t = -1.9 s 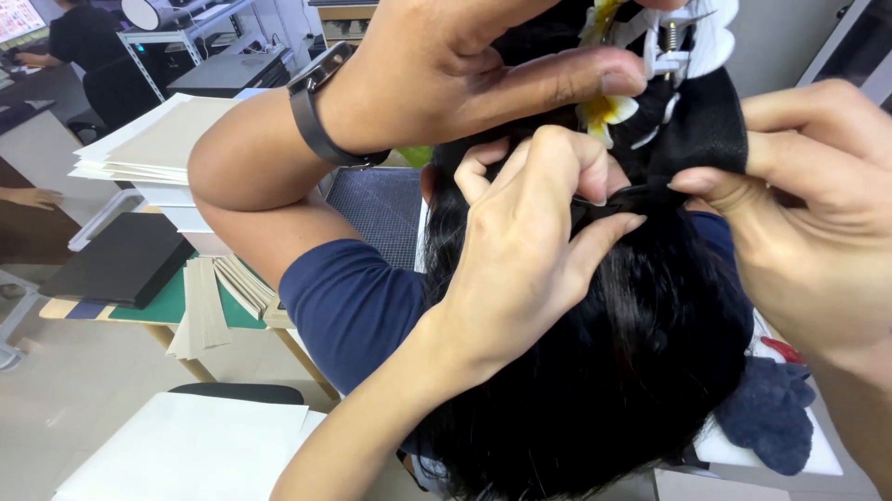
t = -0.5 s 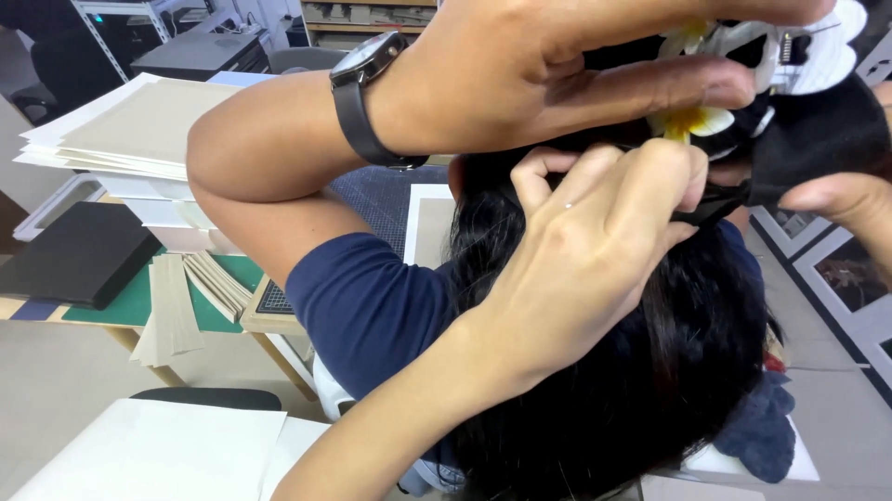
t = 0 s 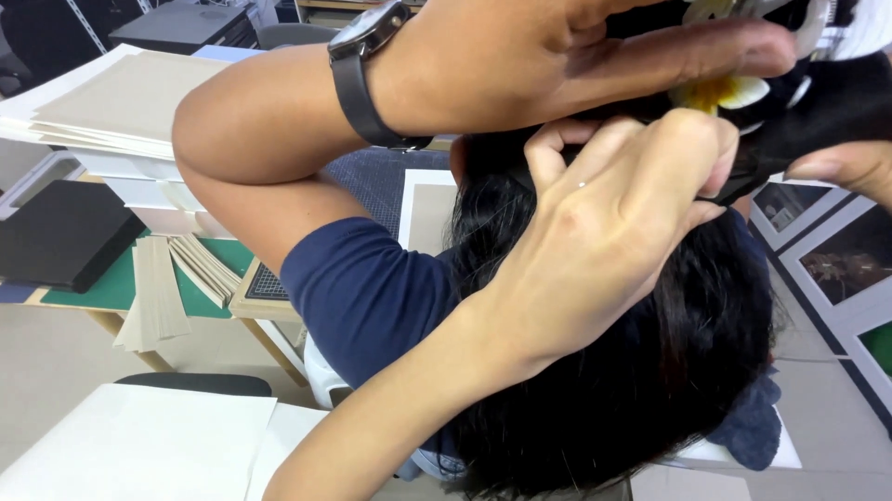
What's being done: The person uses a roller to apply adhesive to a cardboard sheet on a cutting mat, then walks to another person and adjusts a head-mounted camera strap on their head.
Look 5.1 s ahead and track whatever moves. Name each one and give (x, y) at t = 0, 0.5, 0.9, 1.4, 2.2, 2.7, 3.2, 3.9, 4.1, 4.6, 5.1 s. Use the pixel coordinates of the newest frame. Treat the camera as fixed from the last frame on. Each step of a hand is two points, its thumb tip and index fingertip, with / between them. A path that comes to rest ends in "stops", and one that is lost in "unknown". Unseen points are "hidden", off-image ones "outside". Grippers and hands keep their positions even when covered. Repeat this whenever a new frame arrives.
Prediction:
black head-mounted camera strap: (833, 111) outside (882, 105) (843, 110) outside outside (866, 150) (790, 103) (790, 104) (800, 160) (806, 191)
left hand: (688, 199)/(698, 202) (680, 215)/(668, 225) (676, 243)/(642, 249) (654, 239)/(726, 251) (708, 289)/(721, 259) (717, 299)/(725, 264) (676, 293)/(704, 224) (647, 269)/(728, 237) (651, 259)/(676, 261) (645, 265)/(682, 252) (649, 242)/(676, 265)

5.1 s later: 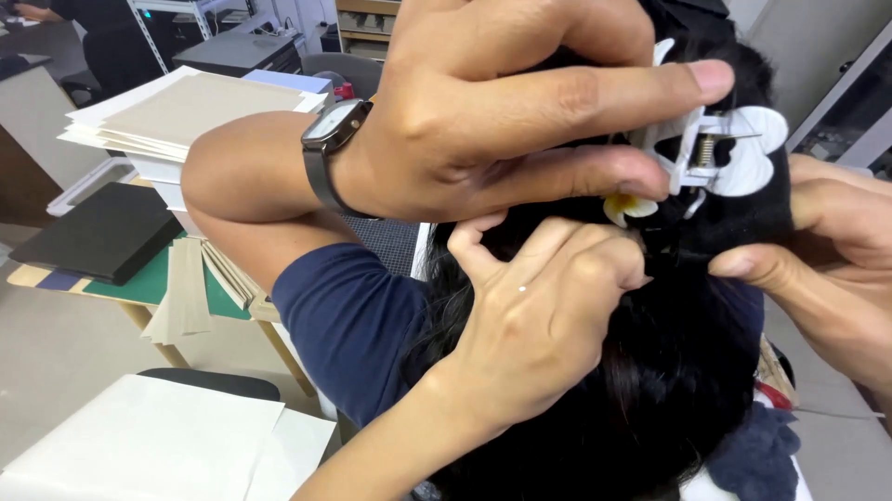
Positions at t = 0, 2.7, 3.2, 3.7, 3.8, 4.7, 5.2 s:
black head-mounted camera strap: (746, 216) hidden hidden (749, 218) (732, 221) (732, 176) (718, 148)
left hand: (600, 252)/(624, 273) (656, 263)/(667, 281) (651, 256)/(652, 252) (635, 244)/(632, 232) (616, 241)/(631, 225) (675, 274)/(600, 248) (670, 344)/(669, 294)

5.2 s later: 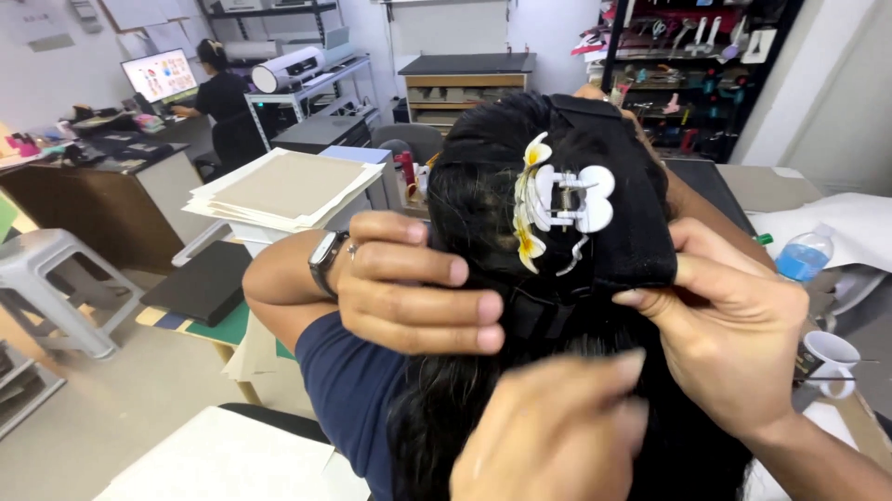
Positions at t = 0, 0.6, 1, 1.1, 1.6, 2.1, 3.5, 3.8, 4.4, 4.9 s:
black head-mounted camera strap: (638, 216) (643, 220) (643, 223) (642, 221) (615, 206) (607, 195) (608, 182) (605, 178) (601, 177) (608, 178)
left hand: (621, 396)/(633, 348) (625, 314)/(571, 281) (631, 295)/(541, 280) (623, 294)/(544, 290) (586, 301)/(544, 315) (590, 291)/(528, 268) (594, 269)/(610, 255) (597, 254)/(602, 217) (566, 274)/(528, 291) (584, 276)/(611, 240)
right hand: (614, 280)/(619, 273) (624, 287)/(627, 290) (616, 296)/(625, 289) (614, 294)/(623, 292) (610, 290)/(682, 183) (603, 277)/(677, 176) (592, 282)/(615, 264) (584, 280)/(630, 283) (608, 266)/(623, 266) (618, 263)/(631, 264)

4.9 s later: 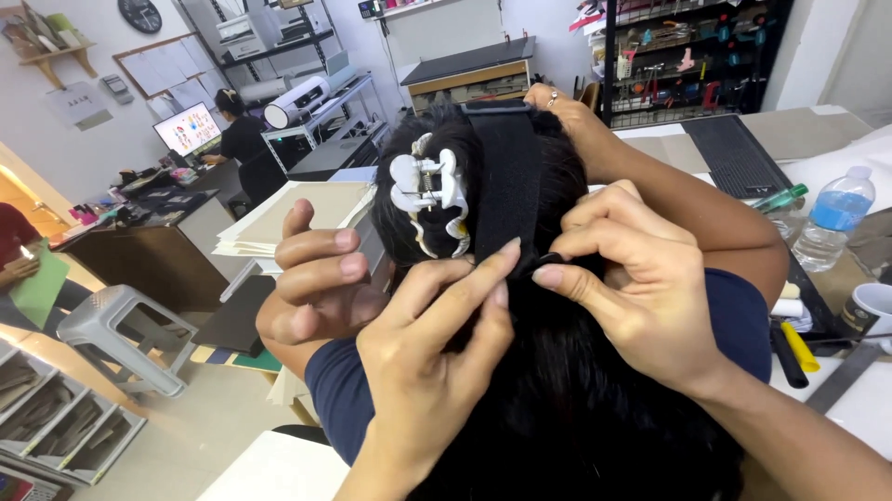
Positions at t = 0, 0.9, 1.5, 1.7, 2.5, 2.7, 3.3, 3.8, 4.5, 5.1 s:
black head-mounted camera strap: (507, 188) (503, 178) (504, 176) (508, 171) stops
left hand: (498, 286)/(510, 250) (509, 264)/(518, 233) (507, 255)/(509, 233) (512, 260)/(516, 235) (520, 248)/(525, 220) (516, 251)/(518, 220) (507, 251)/(507, 219) (514, 253)/(511, 220) (521, 257)/(527, 237) (524, 249)/(516, 210)
right hand: (535, 268)/(552, 266) (533, 256)/(546, 257) (531, 251)/(545, 254) (534, 255)/(546, 253) (541, 257)/(554, 254) (541, 255)/(553, 246) (528, 265)/(544, 237) (524, 276)/(545, 258) (537, 261)/(552, 257) (538, 265)/(553, 257)

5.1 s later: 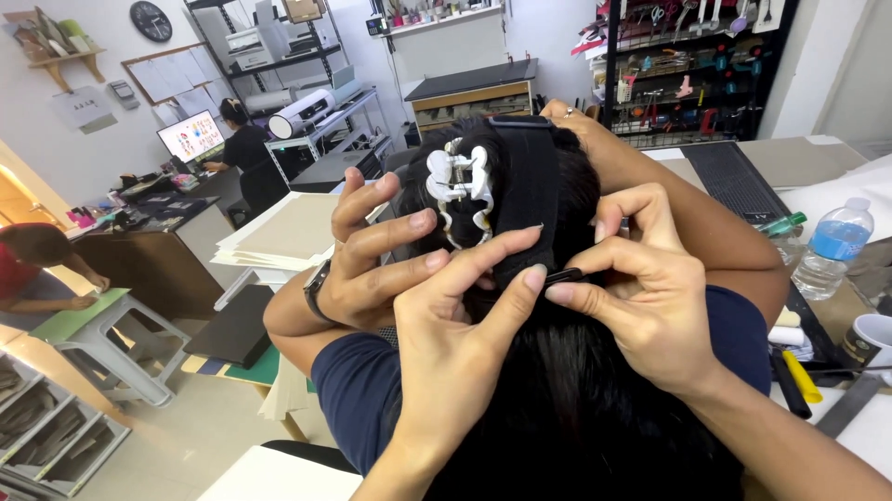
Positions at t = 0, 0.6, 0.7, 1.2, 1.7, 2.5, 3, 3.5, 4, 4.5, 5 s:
left hand: (538, 272)/(531, 233) (527, 271)/(538, 264) (525, 271)/(538, 263) (517, 273)/(534, 271) (535, 272)/(534, 259) (530, 283)/(461, 289) (518, 281)/(460, 283) (523, 279)/(463, 279) (525, 276)/(545, 253) (519, 281)/(472, 289) (516, 278)/(469, 294)
right hand: (550, 287)/(565, 281) (553, 279)/(564, 275) (554, 278)/(565, 275) (550, 280)/(562, 278) (547, 280)/(556, 277) (550, 270)/(559, 265) (538, 287)/(559, 283) (549, 269)/(592, 275) (551, 275)/(592, 280) (560, 275)/(552, 263) (558, 276)/(546, 258)

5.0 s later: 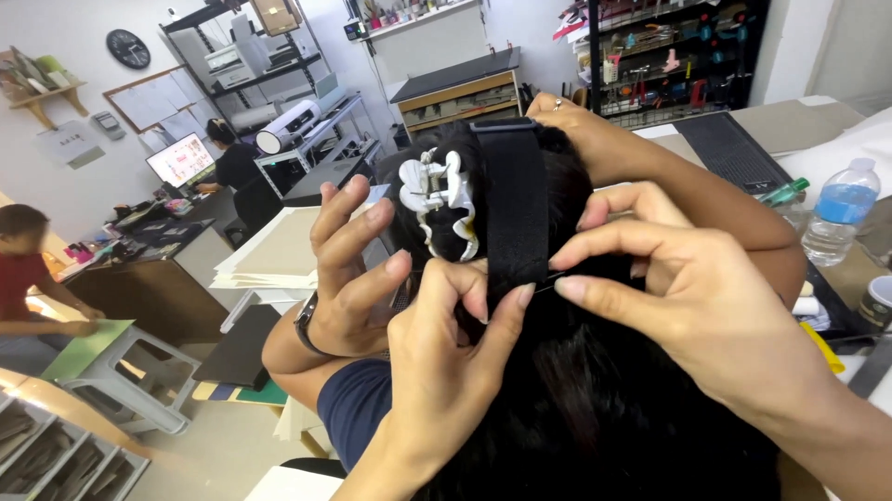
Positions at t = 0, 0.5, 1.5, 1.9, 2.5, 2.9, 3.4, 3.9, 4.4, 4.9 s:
black head-mounted camera strap: (516, 202) (508, 210) (518, 207) (520, 207) (508, 211) (505, 208) (508, 204) (509, 205) (499, 213) (496, 212)
left hand: (521, 294)/(472, 318) (507, 288)/(467, 317) (505, 295)/(464, 300) (509, 292)/(462, 299) (505, 292)/(453, 311) (505, 293)/(446, 318) (506, 300)/(446, 325) (508, 304)/(446, 332) (506, 307)/(447, 336) (500, 304)/(437, 337)
right hand: (567, 288)/(551, 269) (553, 290)/(542, 274) (538, 289)/(547, 287) (539, 300)/(541, 291) (534, 297)/(535, 289) (552, 284)/(543, 261) (529, 278)/(531, 283) (542, 281)/(533, 293) (528, 280)/(538, 297) (514, 276)/(541, 282)

